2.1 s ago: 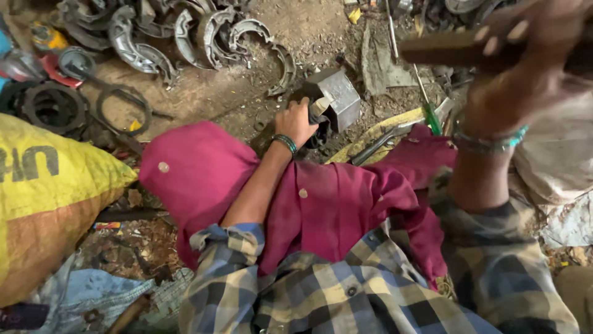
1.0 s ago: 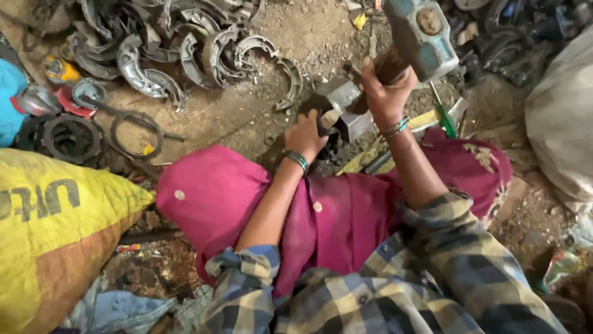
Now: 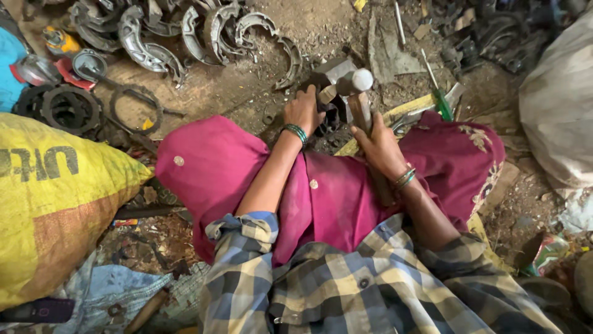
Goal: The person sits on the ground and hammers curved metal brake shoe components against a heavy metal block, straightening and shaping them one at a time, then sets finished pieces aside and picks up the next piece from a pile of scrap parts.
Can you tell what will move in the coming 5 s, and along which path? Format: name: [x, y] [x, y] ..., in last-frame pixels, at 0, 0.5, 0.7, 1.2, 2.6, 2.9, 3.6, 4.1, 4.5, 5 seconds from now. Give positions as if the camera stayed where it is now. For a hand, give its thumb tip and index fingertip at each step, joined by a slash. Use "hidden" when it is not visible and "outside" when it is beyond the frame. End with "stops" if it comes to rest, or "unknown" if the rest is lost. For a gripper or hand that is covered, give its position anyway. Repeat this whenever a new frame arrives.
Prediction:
wooden-handled hammer: [361, 111] [545, 116] [368, 100] [572, 95] [544, 99] [368, 101] [452, 85] [518, 55] [403, 132] [392, 129]
dark grey rag: [327, 116] [331, 118] [331, 118] [335, 118] [332, 119] [333, 121] [335, 118] [333, 117] [310, 117] [316, 138]
curved metal brake shoe: [327, 95] [333, 95] [335, 95] [336, 98] [332, 100] [333, 100] [337, 98] [335, 97] [322, 89] [336, 122]
left hand: [323, 112]/[311, 91] [328, 116]/[316, 95] [328, 114]/[316, 93] [332, 118]/[319, 99] [328, 120]/[314, 100] [327, 119]/[313, 101] [331, 116]/[317, 99] [332, 116]/[317, 94] [311, 112]/[298, 84] [315, 137]/[314, 105]
right hand: [352, 126]/[368, 116] [544, 115]/[562, 88] [370, 122]/[386, 114] [580, 103]/[585, 75] [571, 99]/[526, 96] [374, 121]/[383, 121] [407, 100]/[421, 93] [489, 83]/[486, 68] [403, 111]/[398, 115] [338, 131]/[343, 109]

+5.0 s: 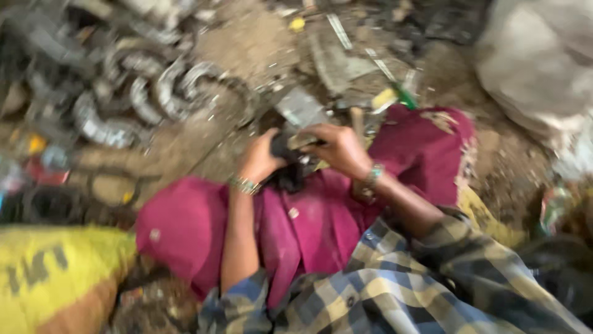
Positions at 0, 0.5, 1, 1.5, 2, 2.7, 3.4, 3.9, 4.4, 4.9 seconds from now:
wooden-handled hammer: [358, 125] [358, 125] [358, 125] [358, 125] [358, 125] [358, 125] [358, 125] [358, 125] [358, 125] [356, 137]
dark grey rag: [289, 160] [265, 157] [296, 159] [309, 153] [313, 153] [304, 150] [282, 127] [289, 146] [284, 138] [287, 139]
curved metal brake shoe: [250, 100] [250, 100] [250, 100] [250, 100] [250, 100] [255, 52] [304, 107] [294, 127] [284, 119] [285, 120]
left hand: [288, 159]/[278, 129] [259, 164]/[247, 136] [284, 150]/[283, 146] [297, 142]/[297, 143] [303, 138]/[303, 140] [293, 139]/[288, 132] [283, 136]/[250, 90] [292, 144]/[280, 120] [286, 138]/[267, 123] [285, 139]/[267, 125]
right hand: [304, 151]/[302, 130] outside [305, 56]/[297, 49] [265, 62]/[263, 57] unknown

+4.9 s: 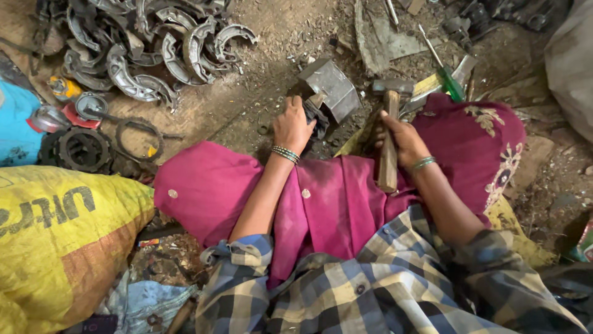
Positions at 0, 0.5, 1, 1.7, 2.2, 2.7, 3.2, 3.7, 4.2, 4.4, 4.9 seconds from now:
wooden-handled hammer: [390, 128] [372, 108] [399, 91] [423, 36] [377, 88] [522, 82] [567, 73] [478, 12] [380, 91] [458, 32] [390, 87]
curved metal brake shoe: [317, 100] [323, 95] [329, 88] [337, 86] [335, 91] [340, 89] [336, 86] [332, 89] [334, 90] [335, 86] [330, 85]
left hand: [315, 120]/[298, 103] [322, 113]/[306, 100] [325, 105]/[312, 93] [320, 91]/[317, 90] [320, 92]/[319, 92] [320, 94]/[319, 96] [319, 91]/[318, 92] [316, 91]/[314, 92] stops
right hand: [386, 113]/[381, 121] [371, 138]/[390, 110] [394, 117]/[412, 100] [415, 88]/[439, 74] [379, 109]/[397, 95] [436, 93]/[465, 76] [556, 51]/[578, 37] [464, 53]/[475, 61] [393, 108]/[409, 99] [457, 71]/[462, 68] [395, 108]/[405, 110]

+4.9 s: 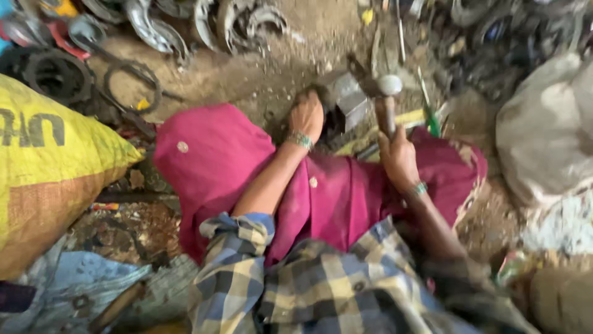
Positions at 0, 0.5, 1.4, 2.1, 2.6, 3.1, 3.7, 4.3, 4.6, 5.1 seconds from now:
wooden-handled hammer: [385, 113] [390, 142] [413, 138] stops
dark grey rag: [329, 116] [321, 123] [293, 114] [287, 118] [280, 115] [280, 115] [280, 115] [280, 119] [329, 126] [357, 137]
curved metal brake shoe: [266, 14] [266, 14] [266, 14] [266, 14] [266, 14] [268, 24] [347, 130] [371, 118] [363, 129] [369, 131]
left hand: [314, 101]/[312, 101] [311, 127]/[307, 99] [263, 118]/[253, 92] [268, 120]/[259, 92] [243, 27]/[239, 7] [250, 32]/[240, 29] [317, 114]/[312, 123] [267, 113]/[267, 94] [305, 124]/[301, 104] [328, 144]/[330, 111]
right hand: [384, 133]/[389, 138] [378, 135]/[395, 114] unknown

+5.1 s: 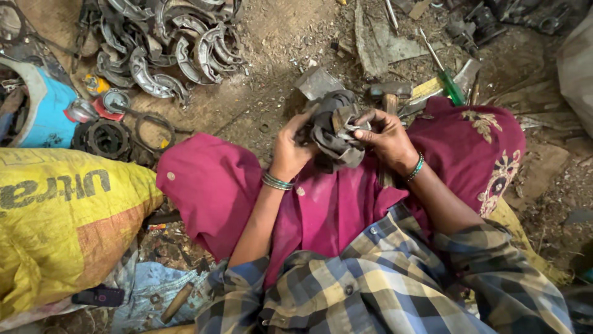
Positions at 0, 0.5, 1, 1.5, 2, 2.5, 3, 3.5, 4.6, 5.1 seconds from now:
wooden-handled hammer: [390, 104] [390, 104] [390, 104] [387, 129] [376, 117] [313, 116] [330, 114] [320, 111] [418, 55] [342, 96]
dark grey rag: [332, 132] [332, 138] [289, 130] [306, 117] [312, 114] [317, 110] [314, 103] [319, 111] [315, 105] [320, 107]
curved metal brake shoe: [347, 122] [332, 124] [295, 111] [308, 105] [314, 102] [323, 100] [325, 91] [327, 93] [328, 90] [331, 91]
left hand: [324, 140]/[318, 106] [341, 153]/[321, 114] [296, 133]/[272, 109] [312, 126]/[291, 101] [321, 118]/[299, 96] [327, 118]/[306, 96] [331, 106]/[308, 87] [333, 108]/[310, 90] [326, 108]/[313, 94] [328, 108]/[312, 86]
right hand: [358, 133]/[359, 125] [350, 138]/[349, 132] [379, 120]/[384, 105] [392, 123]/[387, 125] [381, 133]/[388, 132] [352, 144]/[368, 127] [385, 122]/[390, 112] [379, 110]/[388, 116] [477, 87]/[466, 78] [384, 108]/[398, 107]

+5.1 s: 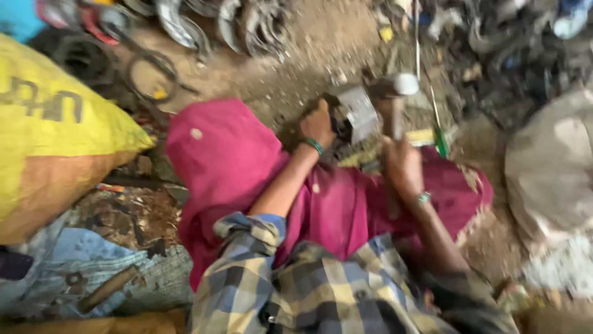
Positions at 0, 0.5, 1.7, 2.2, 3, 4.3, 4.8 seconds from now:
wooden-handled hammer: [394, 119] [511, 145] [541, 146] [423, 106] [507, 107] [409, 114] [520, 153]
right hand: [387, 142]/[396, 145] [471, 148]/[467, 151] [543, 145]/[525, 140] [421, 133]/[416, 140] [487, 144]/[471, 146] [404, 138]/[406, 144] [469, 151]/[458, 153]

